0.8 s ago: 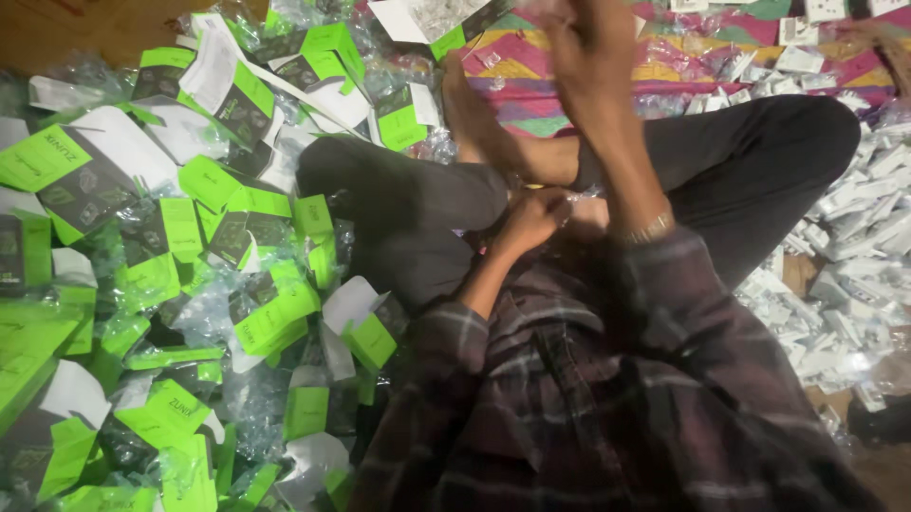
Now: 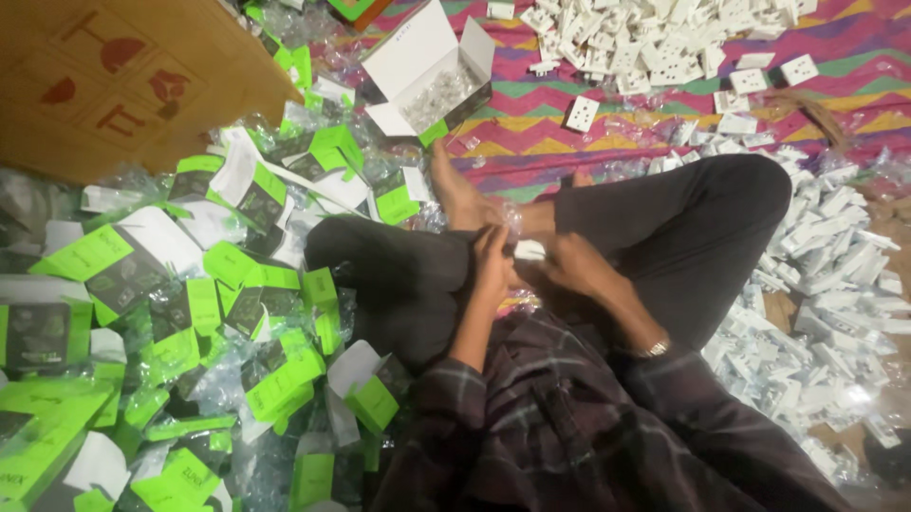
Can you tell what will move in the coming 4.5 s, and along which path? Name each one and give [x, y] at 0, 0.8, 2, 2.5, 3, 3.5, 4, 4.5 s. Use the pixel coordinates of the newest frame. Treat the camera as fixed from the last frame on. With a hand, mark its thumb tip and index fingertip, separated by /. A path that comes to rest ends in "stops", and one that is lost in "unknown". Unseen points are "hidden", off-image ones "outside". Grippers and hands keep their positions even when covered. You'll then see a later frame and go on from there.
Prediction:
left hand: [505, 219]/[507, 226] [184, 463]/[191, 426] [514, 232]/[512, 228] [515, 235]/[512, 231] [503, 240]/[505, 237] [491, 240]/[495, 241] [489, 241]/[496, 239] [514, 241]/[523, 235]
right hand: [537, 266]/[530, 241] [780, 245]/[825, 236] [736, 273]/[746, 242] [730, 280]/[742, 261] [737, 296]/[745, 282] [802, 301]/[797, 314] [722, 304]/[750, 288] [824, 273]/[812, 293]

